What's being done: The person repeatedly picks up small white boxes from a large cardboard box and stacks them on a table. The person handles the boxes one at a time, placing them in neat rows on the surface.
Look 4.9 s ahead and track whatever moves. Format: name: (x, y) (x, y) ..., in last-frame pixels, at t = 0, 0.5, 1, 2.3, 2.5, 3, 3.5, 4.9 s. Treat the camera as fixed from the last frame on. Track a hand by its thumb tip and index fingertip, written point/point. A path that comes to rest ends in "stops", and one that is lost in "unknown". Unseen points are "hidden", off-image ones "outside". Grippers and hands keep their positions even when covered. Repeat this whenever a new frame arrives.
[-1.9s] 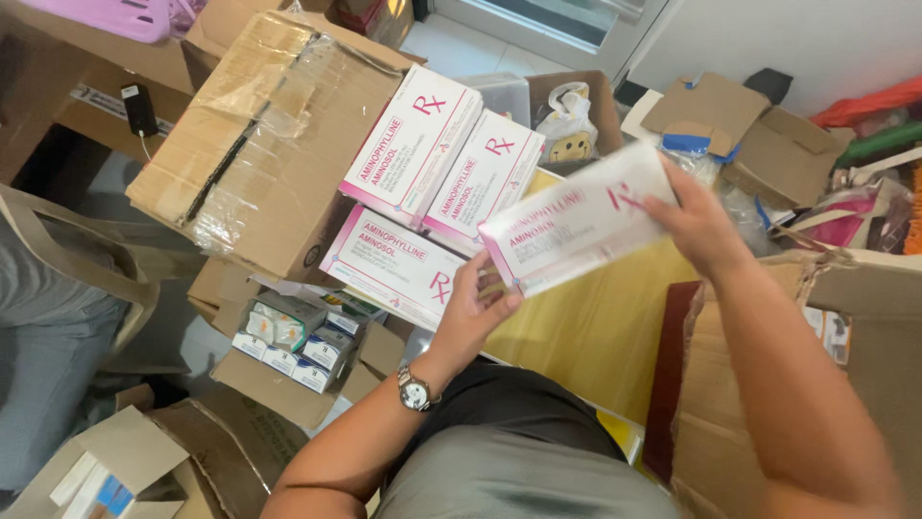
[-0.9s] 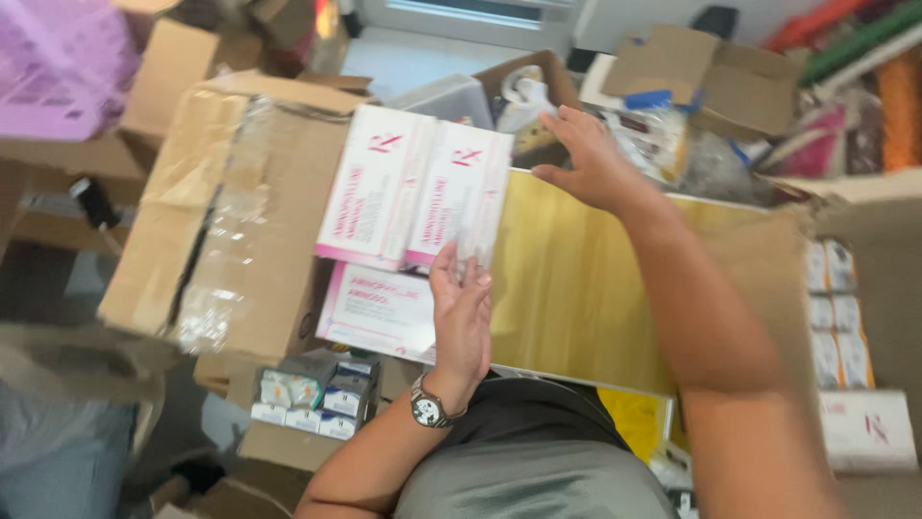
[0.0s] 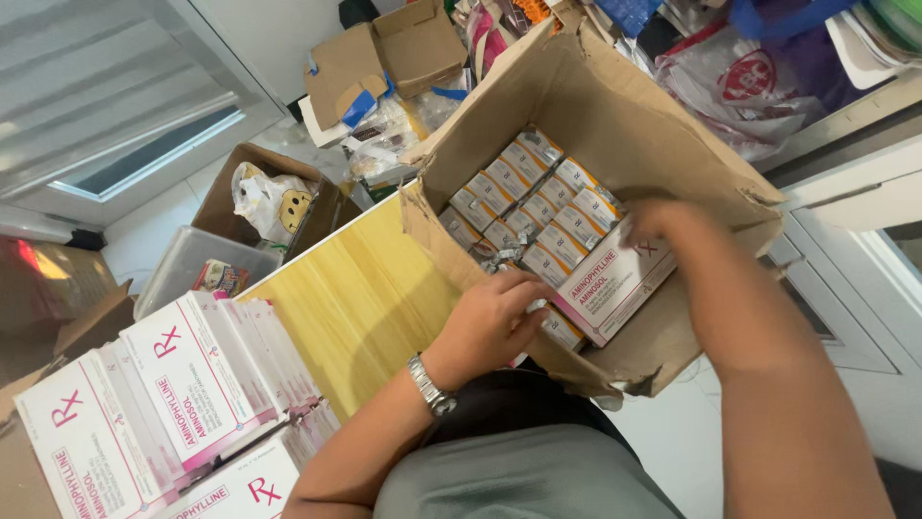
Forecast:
pink and white Aminophylline box: (617, 278) (621, 284) (609, 170) (239, 465) (229, 512) outside outside (232, 512)
large open cardboard box: (591, 216) (591, 216) (591, 216) (591, 216) (591, 216) (591, 216) (591, 216) (581, 175)
left hand: (546, 311)/(552, 292) (531, 304)/(535, 280) (504, 278)/(458, 213) outside/(188, 512) outside outside (257, 478)/(207, 474) (433, 267)/(417, 184)
right hand: (631, 245)/(619, 209) (642, 256)/(636, 217) (681, 150)/(694, 117) (305, 403)/(303, 372) (299, 463)/(298, 422) (301, 483)/(287, 436) (438, 491)/(389, 427) (686, 193)/(699, 193)

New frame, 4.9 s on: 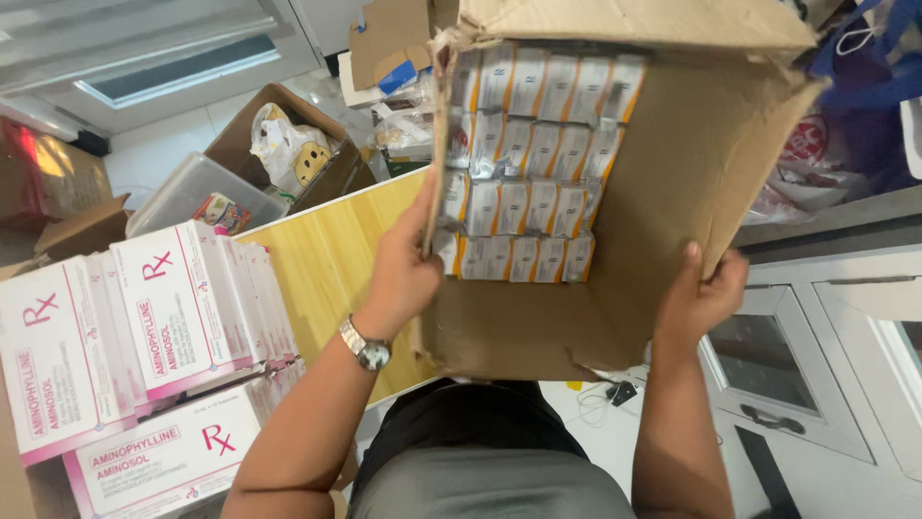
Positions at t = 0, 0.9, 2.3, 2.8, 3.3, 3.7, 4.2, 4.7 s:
large open cardboard box: (598, 195) (602, 200) (598, 176) (601, 209) (572, 204) stops
pair of small white and orange boxes: hidden hidden (544, 149) (584, 169) (540, 226) (350, 253) (322, 296) (296, 292)
left hand: (428, 258)/(430, 167) (407, 275)/(416, 213) (439, 231)/(438, 163) (495, 246)/(478, 186) (494, 268)/(450, 203) (374, 275)/(331, 249) (339, 306)/(312, 299) (346, 298)/(297, 302)
right hand: (700, 237)/(712, 240) (520, 182)/(526, 140) (569, 139)/(576, 120) (623, 154)/(597, 151) (575, 197)/(542, 214) (524, 191)/(507, 177) (485, 288)/(473, 260) (493, 257)/(491, 227)

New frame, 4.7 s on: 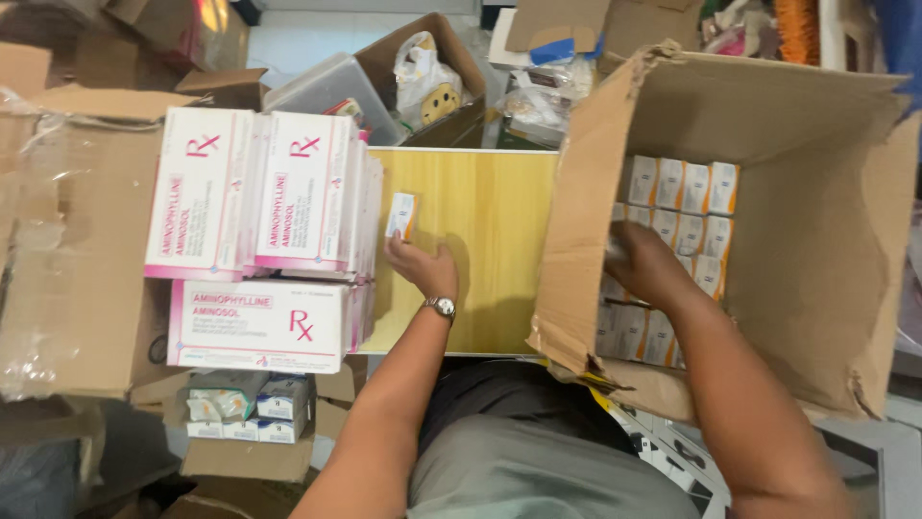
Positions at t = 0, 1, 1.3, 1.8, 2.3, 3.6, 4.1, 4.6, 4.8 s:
pair of small white and orange boxes: (402, 216) (403, 212) (397, 199) (401, 207) (414, 218) (173, 209) stops
small white and orange box: hidden (618, 268) (621, 259) (626, 254) hidden (499, 244) (154, 340) (165, 324) (166, 324)
left hand: (439, 240)/(397, 226) (415, 231)/(397, 218) (410, 223)/(394, 214) (414, 236)/(394, 217) (413, 247)/(387, 229) (478, 291)/(450, 247) (167, 361)/(97, 371) (176, 337)/(95, 344) (185, 280)/(77, 264)
right hand: (606, 256)/(614, 225) (614, 287)/(615, 232) (612, 282)/(609, 240) (616, 282)/(614, 237) (616, 279)/(616, 246) (601, 270)/(602, 192) (623, 208)/(628, 194) (618, 211)/(621, 196) (615, 209)/(620, 193)

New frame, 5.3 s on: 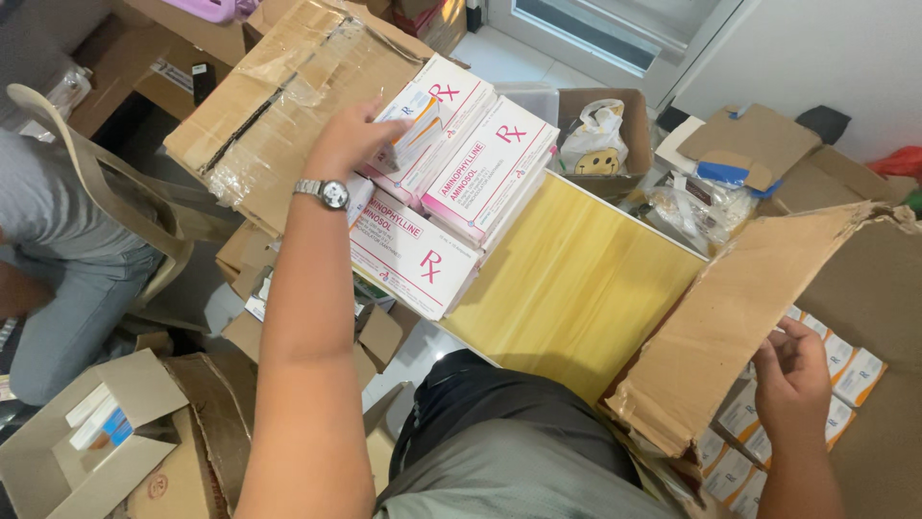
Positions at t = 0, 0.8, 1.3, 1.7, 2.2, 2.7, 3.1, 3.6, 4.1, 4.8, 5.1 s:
pair of small white and orange boxes: (409, 124) (388, 130) (367, 136) stops
small white and orange box: hidden hidden hidden (805, 315) (822, 294) (697, 330) (428, 45) (418, 83) (391, 74) stops
left hand: (411, 117)/(385, 102) (401, 164)/(374, 101) (448, 140)/(399, 73) (630, 288)/(642, 236) (595, 304)/(609, 275) (654, 346)/(708, 278) (424, 81)/(419, 7) (411, 95)/(422, 57) (462, 104)/(440, 32) (665, 329)/(687, 260) (723, 422)/(769, 330)
right hand: (760, 338)/(772, 321) (752, 344)/(766, 324) (817, 339)/(830, 317) (787, 328)/(811, 294) (801, 307)/(826, 268) (705, 379)/(732, 309) (617, 380)/(616, 328) (616, 378)/(620, 325) (847, 330)/(867, 329) (759, 395)/(783, 368) (807, 399)/(839, 377)

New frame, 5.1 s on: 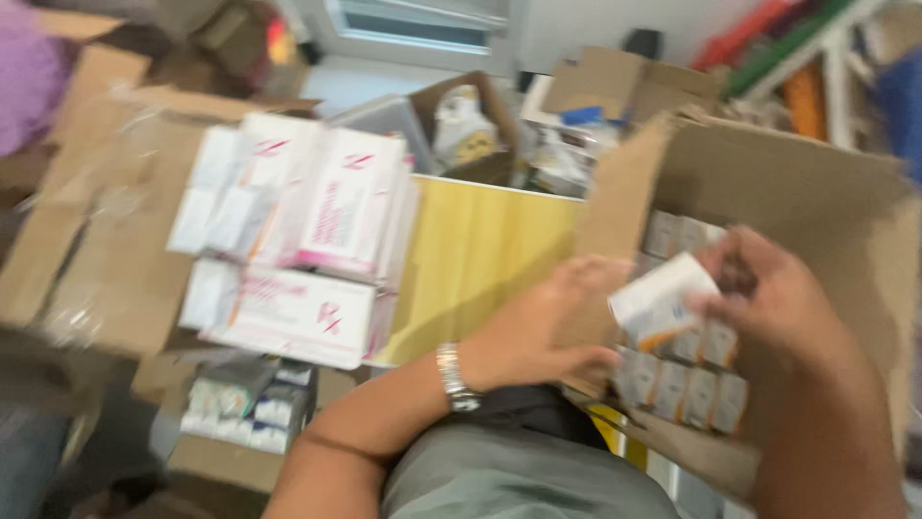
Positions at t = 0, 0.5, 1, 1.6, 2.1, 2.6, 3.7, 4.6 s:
small white and orange box: (663, 300) (359, 131) (279, 141) (275, 158) stops
small white and orange box: hidden hidden hidden hidden (698, 285) (649, 295) (247, 302) (251, 289)
left hand: (612, 360)/(617, 265) (374, 174)/(352, 122) (287, 168)/(276, 121) (415, 216)/(401, 158) (569, 318)/(577, 254) (614, 342)/(626, 271) (263, 327)/(234, 323) (460, 291)/(440, 271)
right hand: (693, 305)/(709, 275) (687, 273)/(696, 240) (679, 271)/(688, 242) (694, 349)/(708, 296) (690, 308)/(705, 271) (677, 269)/(660, 265) (570, 326)/(571, 302) (631, 382)/(608, 345)

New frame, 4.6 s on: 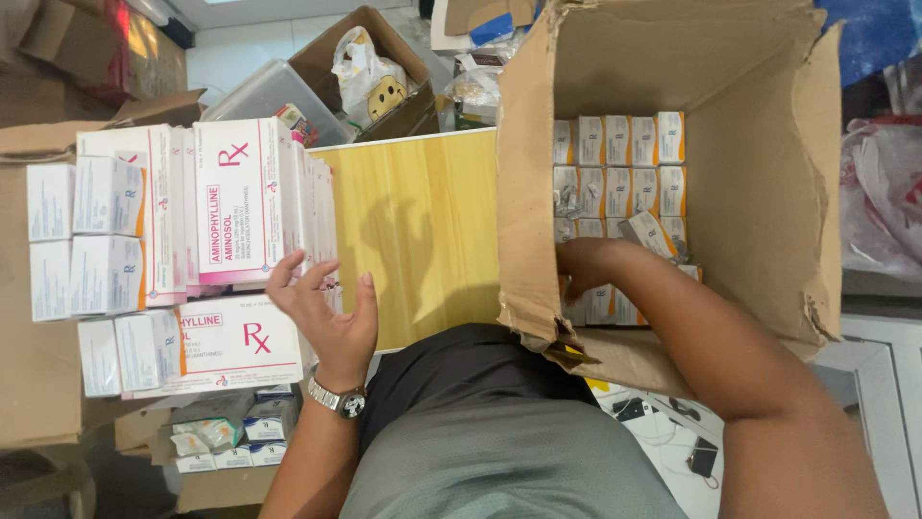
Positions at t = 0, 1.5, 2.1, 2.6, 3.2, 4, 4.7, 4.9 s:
small white and orange box: (648, 236) hidden hidden (643, 223) (517, 196) (201, 224) (207, 236) (207, 236)
left hand: (365, 275)/(334, 262) (213, 368)/(186, 367) (208, 350)/(170, 359) (403, 269)/(375, 249) (471, 324)/(427, 266) (217, 258)/(186, 232) (347, 253)/(290, 205) (384, 261)/(336, 207)
right hand: (574, 303)/(546, 273) (466, 262)/(456, 234) (479, 245)/(466, 222) (605, 184)/(616, 168) (526, 206)/(543, 143) (443, 292)/(425, 254) (613, 204)/(619, 176) (583, 278)/(598, 261)

